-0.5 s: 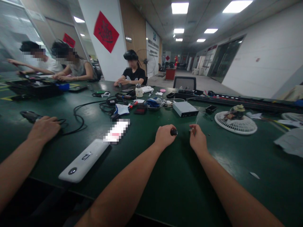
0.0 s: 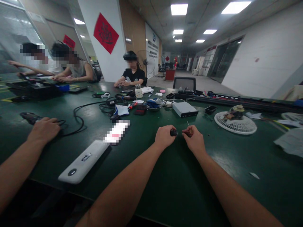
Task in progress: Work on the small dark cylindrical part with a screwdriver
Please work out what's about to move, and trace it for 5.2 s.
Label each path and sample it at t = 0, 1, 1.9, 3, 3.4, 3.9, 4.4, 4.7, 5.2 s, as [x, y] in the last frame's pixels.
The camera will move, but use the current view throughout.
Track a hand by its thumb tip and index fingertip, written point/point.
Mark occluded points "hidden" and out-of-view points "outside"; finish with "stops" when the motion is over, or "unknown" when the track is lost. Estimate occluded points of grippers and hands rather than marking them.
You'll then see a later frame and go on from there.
left hand: [175, 134]/[176, 131] [177, 136]/[178, 133] [179, 139]/[180, 133] [176, 135]/[176, 131] stops
right hand: [184, 133]/[186, 132] [179, 133]/[187, 131] [180, 134]/[185, 135] [194, 124]/[189, 128] stops

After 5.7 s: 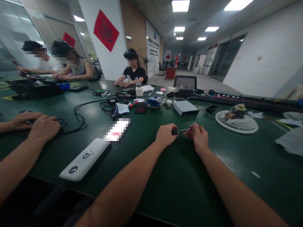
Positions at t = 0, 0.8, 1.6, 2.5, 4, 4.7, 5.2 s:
right hand: [193, 122]/[191, 128] [194, 122]/[190, 127] [182, 134]/[185, 132] [181, 133]/[188, 132] [198, 122]/[191, 127] [194, 122]/[189, 128] [194, 123]/[188, 128]

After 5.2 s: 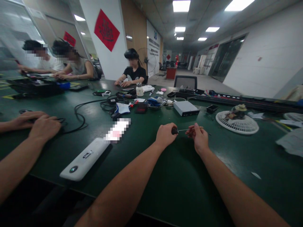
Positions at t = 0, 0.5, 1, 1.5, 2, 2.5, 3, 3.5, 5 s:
right hand: [194, 122]/[189, 128] [194, 122]/[189, 128] [194, 123]/[190, 128] [193, 123]/[189, 127] [193, 123]/[188, 128] [192, 123]/[188, 129] [196, 123]/[191, 126] [180, 136]/[182, 134] [187, 126]/[187, 126]

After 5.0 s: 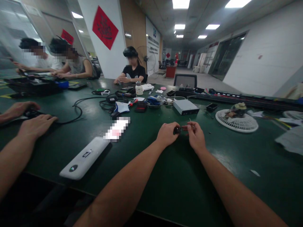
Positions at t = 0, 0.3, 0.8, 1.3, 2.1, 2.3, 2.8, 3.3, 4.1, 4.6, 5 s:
right hand: [187, 125]/[187, 124] [197, 121]/[190, 126] [194, 121]/[189, 126] [194, 121]/[189, 127] [194, 121]/[189, 127] [194, 121]/[189, 127] [194, 121]/[189, 127] [193, 121]/[189, 127] [192, 121]/[188, 127] [192, 122]/[188, 127] [195, 121]/[190, 124]

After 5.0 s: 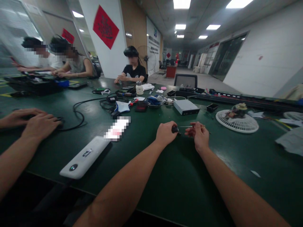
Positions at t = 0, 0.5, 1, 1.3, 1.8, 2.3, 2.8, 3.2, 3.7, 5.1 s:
left hand: [177, 131]/[177, 127] [175, 131]/[175, 127] [176, 132]/[177, 129] [176, 132]/[177, 129] [180, 135]/[181, 130] [181, 136]/[182, 130] [177, 132]/[176, 126] stops
right hand: [196, 121]/[191, 124] [181, 132]/[182, 130] [180, 133]/[182, 132] [180, 135]/[182, 133] [180, 130]/[188, 129] [180, 130]/[188, 130] [199, 121]/[190, 125] [197, 121]/[190, 127] stops

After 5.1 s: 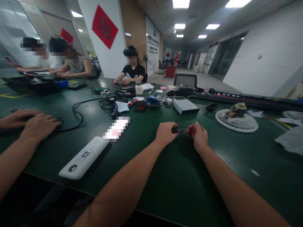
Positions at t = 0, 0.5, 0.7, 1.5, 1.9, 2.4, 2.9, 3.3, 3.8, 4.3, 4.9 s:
small dark cylindrical part: [175, 129] [175, 130] [175, 130] [175, 130] [174, 126] [196, 155] [188, 145] [183, 138] [178, 131] [175, 130] [175, 130]
thin red-handled screwdriver: [190, 129] [190, 129] [190, 128] [190, 128] [195, 125] [199, 125] [192, 127] [192, 127] [188, 128] [192, 125] [192, 125]
small round metal cap: hidden hidden hidden [194, 156] [194, 156] [194, 156] [194, 156] [194, 156] hidden hidden [179, 129]
left hand: [177, 133]/[177, 128] [178, 133]/[177, 128] [178, 133]/[177, 128] [178, 133]/[177, 128] [178, 129]/[176, 124] [201, 165]/[197, 156] [177, 132]/[177, 133] [170, 129]/[172, 125] [178, 134]/[180, 131] [177, 133]/[178, 129] [176, 132]/[176, 129]
right hand: [195, 120]/[190, 127] [193, 120]/[188, 128] [193, 120]/[188, 127] [193, 120]/[188, 128] [198, 120]/[193, 124] [203, 120]/[198, 124] [186, 124]/[187, 127] [187, 127]/[187, 126] [183, 132]/[184, 129] [181, 131]/[187, 130] [180, 130]/[190, 129]

